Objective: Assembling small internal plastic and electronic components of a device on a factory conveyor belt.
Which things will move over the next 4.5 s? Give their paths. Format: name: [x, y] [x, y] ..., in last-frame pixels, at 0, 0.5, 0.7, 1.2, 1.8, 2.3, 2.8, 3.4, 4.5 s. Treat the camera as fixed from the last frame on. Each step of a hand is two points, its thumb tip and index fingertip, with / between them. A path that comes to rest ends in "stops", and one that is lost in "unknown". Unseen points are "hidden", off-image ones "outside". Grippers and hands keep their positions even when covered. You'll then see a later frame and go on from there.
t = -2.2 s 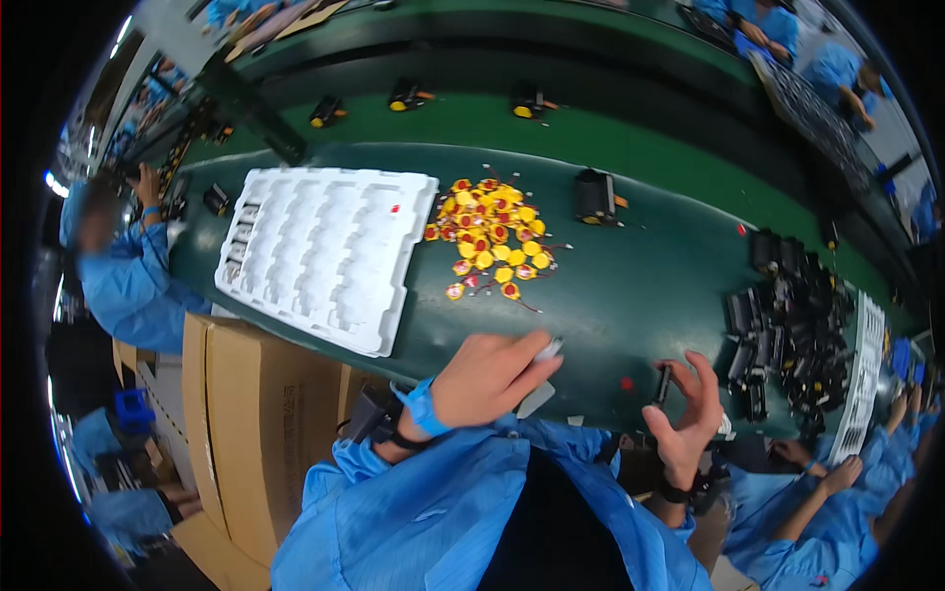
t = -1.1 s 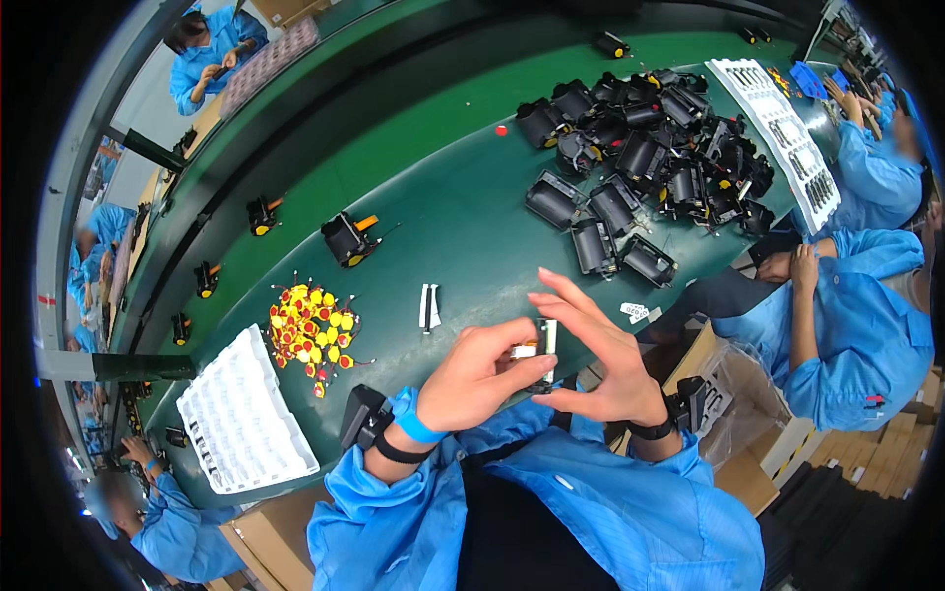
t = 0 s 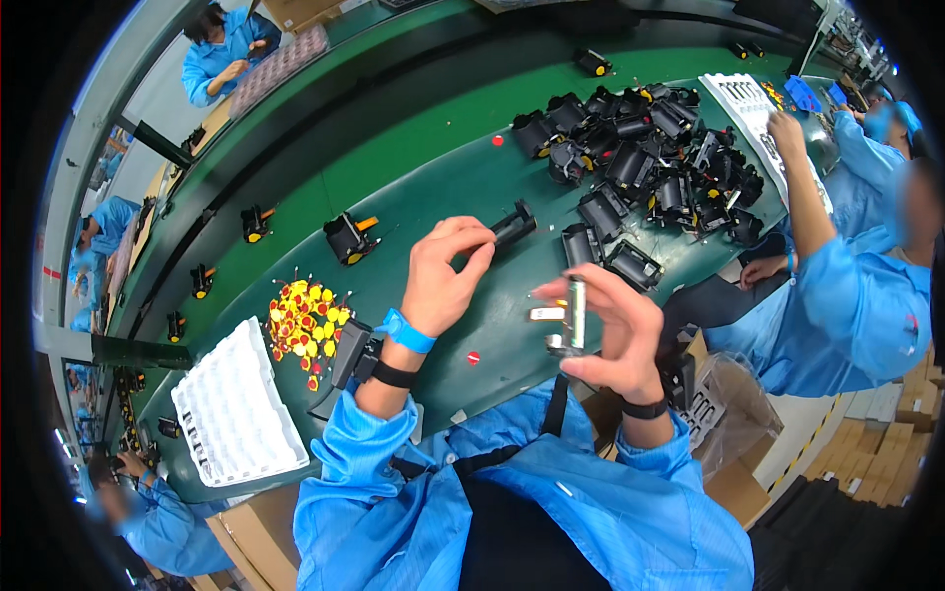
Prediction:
small print head module with ribbon cable: [573, 316] [568, 351] [581, 328] [509, 328] [501, 342] [487, 348] [496, 336] [505, 356] hidden
black plastic housing: [509, 229] [491, 263] [485, 263] [477, 334] [464, 353] [466, 352] [479, 357] [478, 371] [450, 175]
left hand: [491, 255]/[489, 240] [513, 279]/[458, 221] [496, 287]/[461, 233] [455, 368]/[464, 292] [457, 378]/[457, 306] [467, 389]/[447, 310] [477, 390]/[463, 314] [474, 366]/[465, 330] [234, 438]/[228, 433]
right hand: [561, 364]/[570, 269] [553, 392]/[572, 309] [565, 367]/[586, 283] [525, 357]/[500, 281] [519, 375]/[486, 292] [493, 397]/[462, 295] [498, 338]/[511, 347] [499, 367]/[503, 369] [453, 162]/[483, 169]

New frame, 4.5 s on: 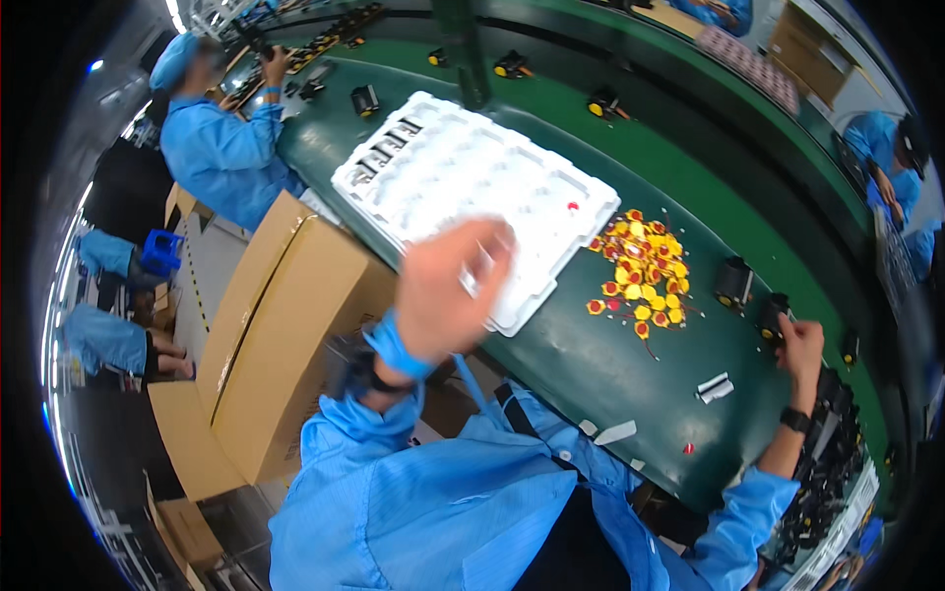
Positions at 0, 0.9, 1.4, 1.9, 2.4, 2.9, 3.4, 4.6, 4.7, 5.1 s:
white plastic compartment tray: [472, 199] [502, 189] [468, 227] [451, 200] stops
small print head module with ribbon cable: [405, 130] [402, 114] [393, 137] [564, 338] [723, 445] [725, 444] [710, 451] [770, 544] [772, 533] [765, 552]
white paper strip: hidden hidden hidden [551, 330] [696, 440] hidden hidden [706, 370] stops
left hand: [503, 253]/[507, 242] [394, 116]/[397, 107] [384, 142]/[396, 130] [551, 361]/[580, 333] [682, 434]/[708, 399] [683, 455]/[683, 431] [673, 458]/[661, 446] [769, 463]/[771, 435] [764, 459]/[773, 424] [794, 425]/[831, 394]
right hand: [783, 314]/[785, 341] [721, 401]/[715, 404] [522, 337]/[508, 299] [597, 381]/[612, 335] [662, 461]/[725, 413] [693, 442]/[722, 418] [682, 452]/[702, 440] [729, 547]/[761, 522] [733, 536]/[762, 511] [731, 547]/[762, 536]

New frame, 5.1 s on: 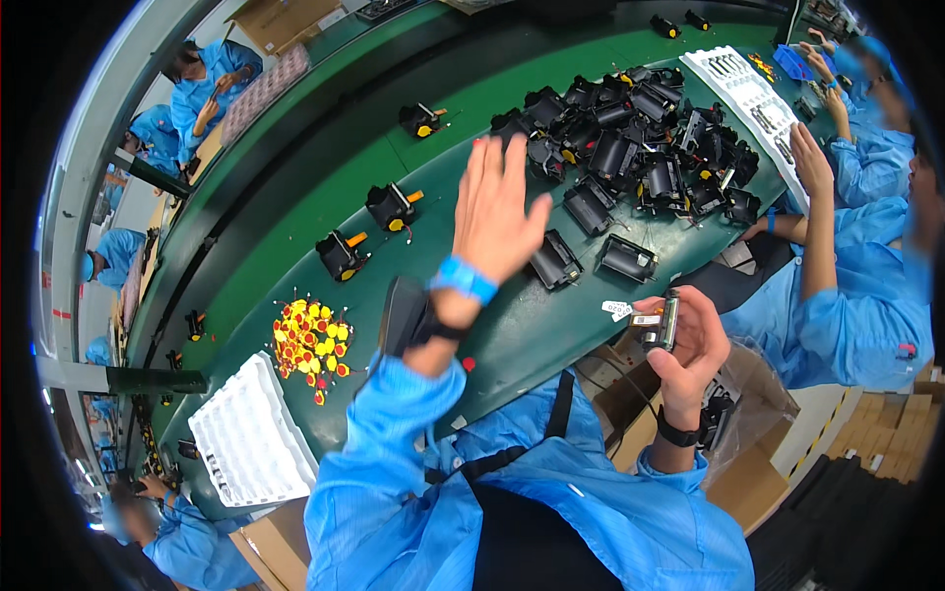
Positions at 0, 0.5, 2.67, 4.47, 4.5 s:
small print head module with ribbon cable: [667, 322] [660, 336] [456, 353] [416, 375] [416, 372]
black plastic housing with yellow disc: [548, 157] [548, 157] [390, 378] [390, 391] [390, 387]
left hand: [544, 200]/[520, 139] [527, 215]/[527, 162] [438, 410]/[395, 327] [397, 387]/[374, 359] [396, 385]/[371, 353]
right hand: [643, 353]/[675, 287] [638, 361]/[668, 303] [478, 402]/[432, 312] [422, 389]/[434, 391] [421, 388]/[432, 391]

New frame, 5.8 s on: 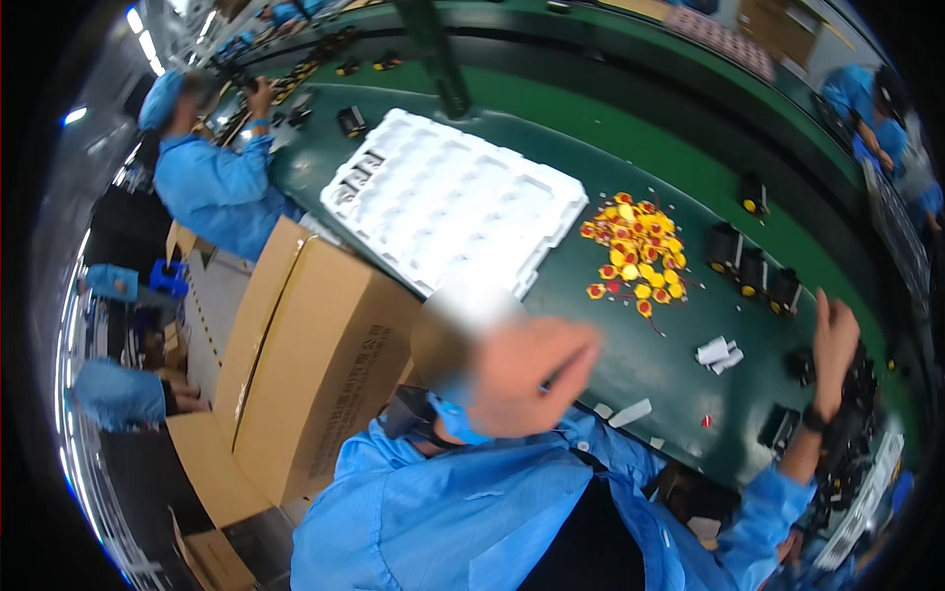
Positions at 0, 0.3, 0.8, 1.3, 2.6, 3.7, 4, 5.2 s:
small print head module with ribbon cable: [371, 160] [370, 158] [368, 156] [367, 145] [628, 394] [704, 428] [744, 430] [727, 487]
left hand: [580, 347]/[587, 339] [373, 148]/[369, 146] [361, 161]/[369, 153] [358, 167]/[365, 156] [628, 407]/[637, 382] [692, 330]/[692, 312] [726, 367]/[721, 333] [740, 507]/[744, 498]
right hand: [821, 294]/[826, 316] [722, 390]/[725, 395] [709, 400]/[706, 408] [716, 400]/[711, 405] [608, 441]/[636, 388] [695, 451]/[728, 425] [726, 443]/[777, 429] [724, 526]/[761, 507]

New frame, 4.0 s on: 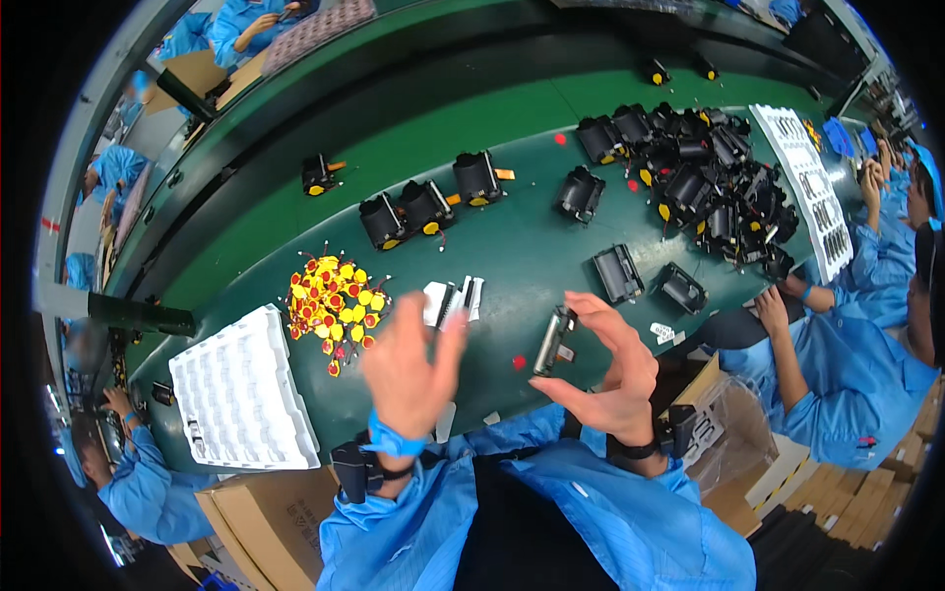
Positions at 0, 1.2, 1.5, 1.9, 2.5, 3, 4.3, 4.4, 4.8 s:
small print head module with ribbon cable: [552, 341] [663, 400] [743, 342] [713, 364] [571, 355] [486, 352] [509, 371] [505, 373] hidden
black plastic housing with yellow disc: [598, 139] [598, 139] [598, 139] [585, 137] [527, 355] [488, 351] [500, 368] [502, 372] [484, 364]
left hand: [464, 322]/[432, 301] [608, 424]/[620, 397] [609, 181]/[581, 129] [590, 177]/[578, 115] [503, 389]/[522, 304] [486, 385]/[471, 313] [503, 370]/[504, 325] [507, 378]/[505, 328] [492, 379]/[461, 315]
right hand: [535, 378]/[572, 319] [618, 444]/[632, 405] [686, 382]/[723, 343] [665, 394]/[704, 354] [575, 385]/[591, 345] [543, 378]/[495, 309] [525, 370]/[537, 377] [525, 371]/[537, 375] [512, 352]/[526, 351]

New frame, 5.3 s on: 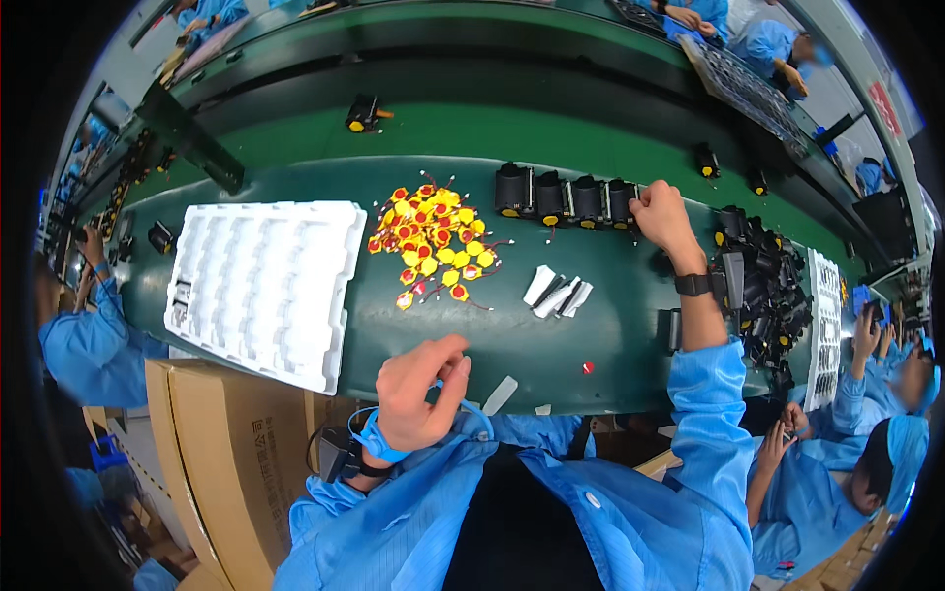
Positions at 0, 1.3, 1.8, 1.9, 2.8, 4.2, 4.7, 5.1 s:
small print head module with ribbon cable: [182, 291] [180, 301] [546, 414] [564, 412] [676, 386] [717, 387] [704, 407] [701, 405]
black plastic housing with yellow disc: [731, 226] [731, 226] [731, 226] [731, 226] [731, 226] [731, 226] [706, 235] [687, 204]
left hand: [459, 364]/[462, 342] [167, 283]/[162, 275] [531, 424]/[544, 402] [546, 420]/[562, 396] [596, 306]/[586, 297] [709, 223]/[717, 195] [691, 225]/[705, 208] [670, 188]/[676, 178]
right hand: [636, 207]/[645, 206] [595, 335]/[597, 338] [543, 439]/[535, 405] [550, 437]/[549, 402] [629, 403]/[666, 372] [670, 406]/[702, 378] [660, 424]/[686, 402] [657, 424]/[683, 401]

